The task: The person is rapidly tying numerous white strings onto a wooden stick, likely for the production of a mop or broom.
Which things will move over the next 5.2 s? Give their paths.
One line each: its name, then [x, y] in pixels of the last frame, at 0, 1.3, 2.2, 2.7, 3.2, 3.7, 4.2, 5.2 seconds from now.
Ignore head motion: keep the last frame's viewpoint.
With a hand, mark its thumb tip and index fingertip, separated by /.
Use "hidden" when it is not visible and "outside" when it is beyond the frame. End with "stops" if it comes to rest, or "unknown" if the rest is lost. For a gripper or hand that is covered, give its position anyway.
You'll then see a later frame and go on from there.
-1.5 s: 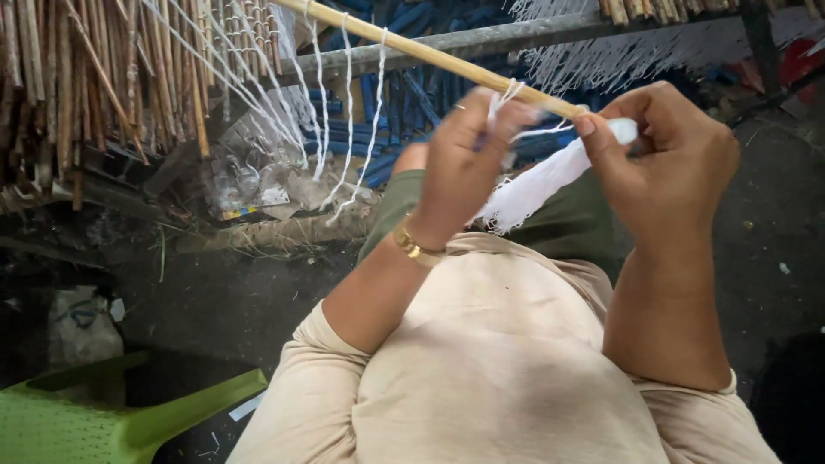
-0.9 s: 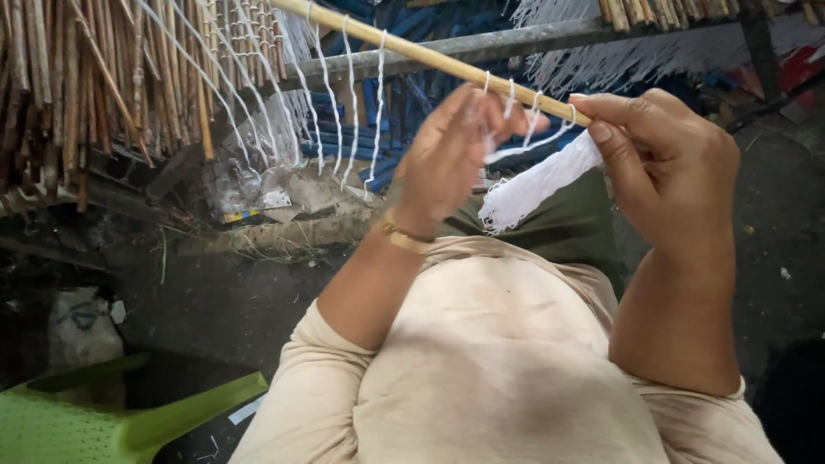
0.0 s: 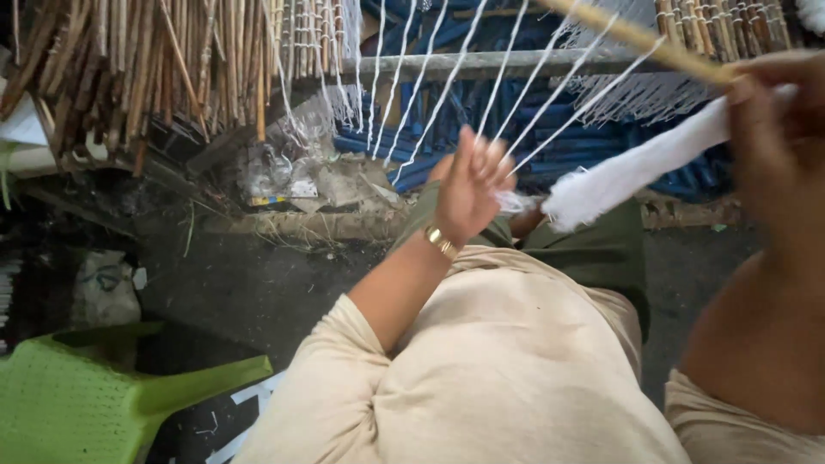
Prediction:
pale yellow wooden stick: [593, 15] [479, 34] [476, 34] [347, 32] [367, 36] [351, 2] [345, 21] outside
bundle of white strings: [657, 155] [610, 183] [614, 174] [589, 218] [588, 261] stops
left hand: [465, 133]/[476, 172] [592, 130]/[614, 139] [590, 129]/[605, 126] [500, 84]/[508, 91] [542, 115]/[555, 106] [617, 158]/[612, 140] [598, 140]/[608, 132] [561, 101]/[585, 125]
right hand: [733, 81]/[736, 69] [692, 127]/[671, 120] [682, 133]/[662, 115] [687, 219]/[675, 203] [742, 175]/[738, 165] [659, 132]/[656, 115] [658, 124]/[654, 130] [677, 129]/[650, 99]

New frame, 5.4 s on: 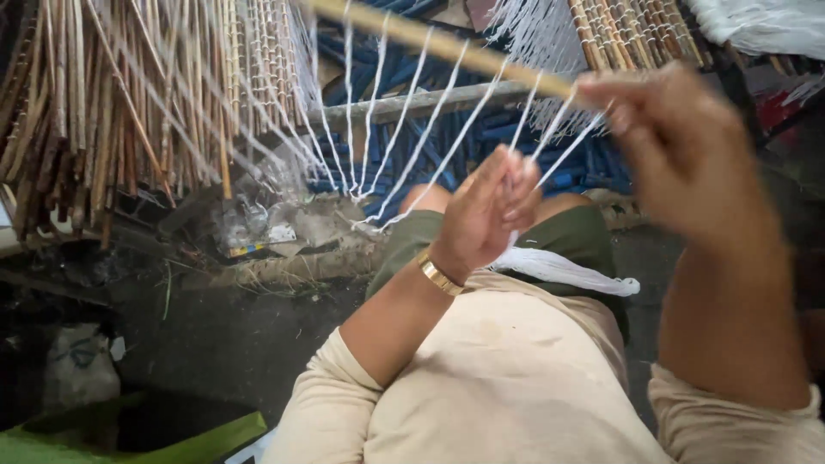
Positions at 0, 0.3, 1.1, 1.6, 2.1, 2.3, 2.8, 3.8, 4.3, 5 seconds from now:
pale yellow wooden stick: [400, 28] [473, 15] outside [582, 14] [575, 15] [563, 19] [569, 51] hidden hidden hidden
reddish-brown wooden stick: hidden hidden hidden hidden hidden hidden [204, 93] [727, 181] [727, 193] [725, 169]
left hand: [500, 154]/[514, 183] [454, 215]/[463, 237] [466, 247]/[470, 257] [466, 250]/[470, 259] [311, 183]/[314, 184] [169, 120]/[132, 99] [219, 131]/[221, 125] [515, 233]/[529, 211] [518, 229]/[527, 205] [506, 237]/[503, 236]

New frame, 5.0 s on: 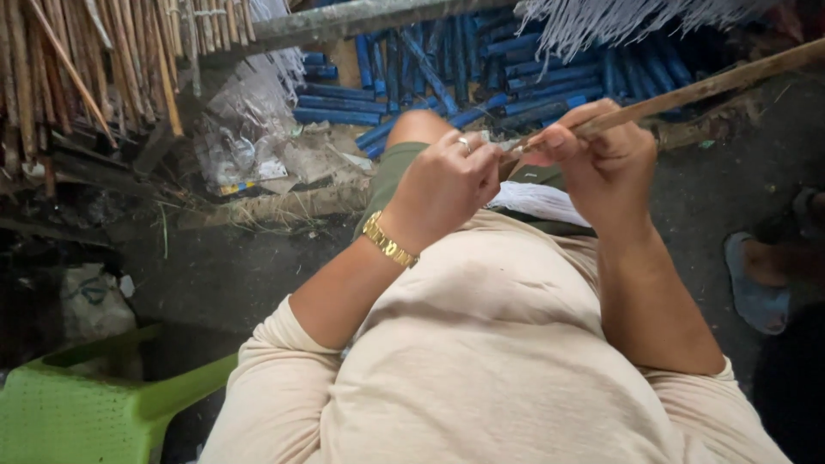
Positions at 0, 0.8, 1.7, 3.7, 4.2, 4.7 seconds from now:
bundle of white strings: [544, 202] [544, 202] [544, 202] [492, 96] [419, 48] [432, 80]
reddish-brown wooden stick: [767, 67] [742, 114] [734, 93] hidden hidden [642, 90]
left hand: [493, 164]/[490, 163] [500, 153]/[507, 133] [508, 152]/[497, 157] [491, 73]/[507, 21] [424, 45]/outside [414, 45]/outside
right hand: [545, 126]/[544, 144] [559, 140]/[558, 128] [540, 140]/[546, 131] unknown

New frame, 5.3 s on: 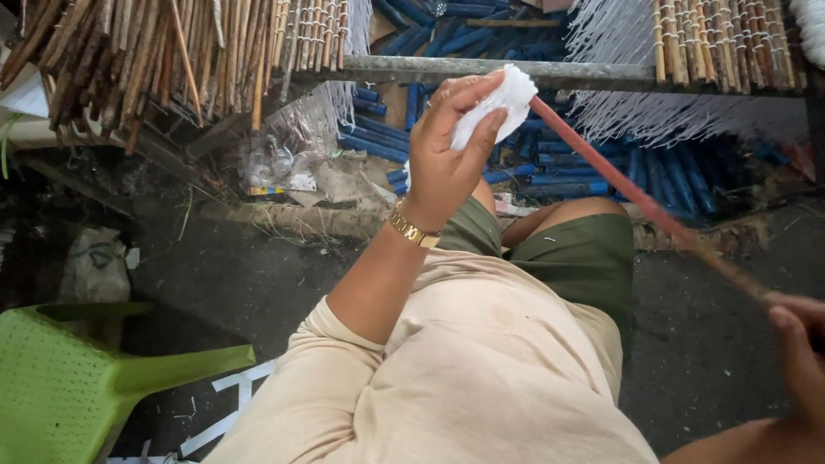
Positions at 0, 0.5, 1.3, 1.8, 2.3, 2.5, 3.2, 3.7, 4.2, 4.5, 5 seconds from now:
bundle of white strings: [483, 119] [468, 152] [376, 102] [379, 115] [374, 115] [372, 113] [392, 136] [582, 210] [568, 225] [599, 210] [606, 215]
reddish-brown wooden stick: [632, 191] [618, 190] [464, 116] [454, 113] [449, 119] [447, 118] [432, 131] [668, 229] [598, 177] [556, 151] [544, 137]
left hand: [498, 115]/[497, 79] [456, 99]/[483, 95] [325, 68]/[335, 51] [309, 67]/[313, 49] [303, 67]/[306, 56] [303, 65]/[308, 55] [326, 84]/[325, 85] [577, 195]/[575, 196] [476, 122]/[492, 125] [535, 153]/[545, 131] [596, 188]/[611, 192]
right hand: [778, 308]/[776, 294] [766, 294]/[771, 280] [712, 235]/[700, 213] [709, 233]/[692, 219] [696, 230]/[686, 234] [692, 234]/[685, 221] [687, 225]/[685, 230] [608, 222]/[610, 179] [637, 206]/[643, 189] [673, 178]/[648, 160] [670, 193]/[637, 168]

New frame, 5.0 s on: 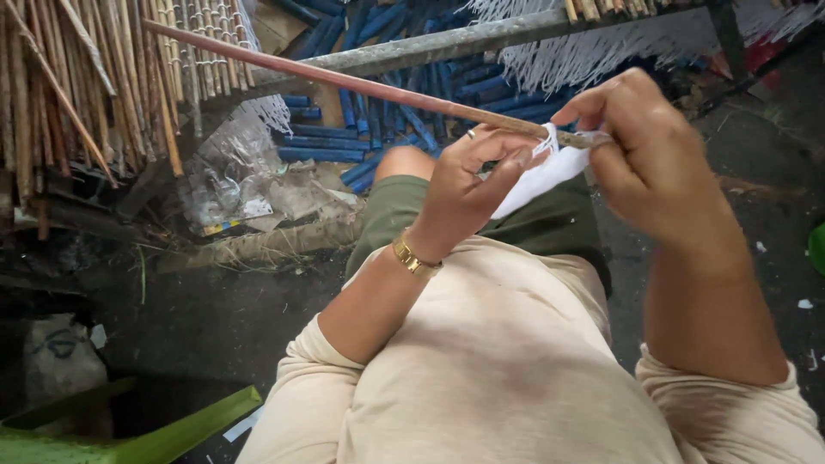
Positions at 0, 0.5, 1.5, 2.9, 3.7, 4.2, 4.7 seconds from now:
bundle of white strings: [544, 175] [541, 178] [551, 169] [532, 180] hidden hidden [560, 150]
reddish-brown wooden stick: [464, 112] [461, 110] [464, 97] [456, 75] hidden hidden [478, 50]
left hand: [527, 152]/[543, 152] [532, 150]/[537, 148] [537, 158]/[547, 150] [321, 78]/[332, 73] [335, 75]/[345, 50] [369, 128]/[392, 152] [535, 87]/[553, 62]
right hand: [598, 139]/[560, 121] [577, 120]/[564, 130] [575, 116]/[568, 126] [582, 113]/[593, 111] unknown

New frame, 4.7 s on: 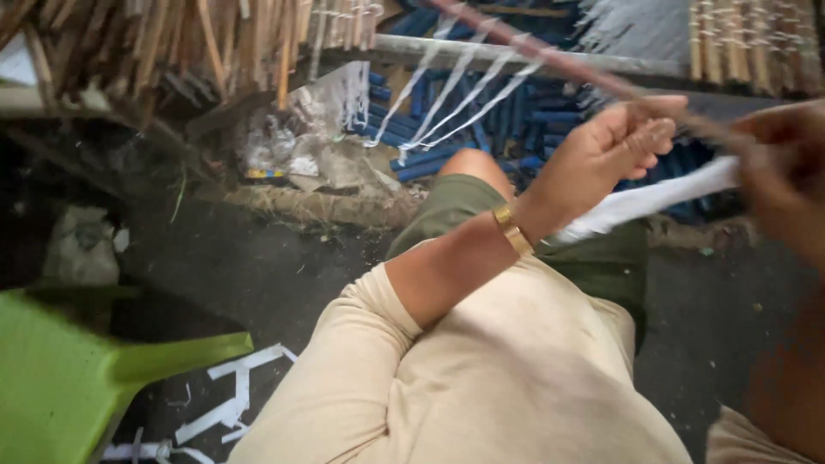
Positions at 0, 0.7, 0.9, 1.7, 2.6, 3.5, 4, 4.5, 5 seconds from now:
bundle of white strings: [647, 198] [624, 195] [647, 193] [639, 200] [645, 199] [625, 193] [673, 176] [718, 160] [648, 190]
reddish-brown wooden stick: [599, 80] [583, 84] [573, 85] [591, 81] [569, 75] [575, 70] [638, 57] [698, 44] [597, 80]
left hand: [653, 131]/[675, 113] [619, 125]/[621, 124] [658, 176]/[651, 164] [649, 158]/[655, 175] [603, 128]/[615, 120] [486, 64]/[509, 58] [467, 134]/[479, 166] [632, 143]/[665, 128] [562, 78]/[590, 56]
right hand: [733, 158]/[722, 139] [709, 148]/[711, 151] [707, 149]/[705, 147] [704, 146]/[714, 154] [697, 153]/[719, 140] [697, 145]/[701, 135] unknown

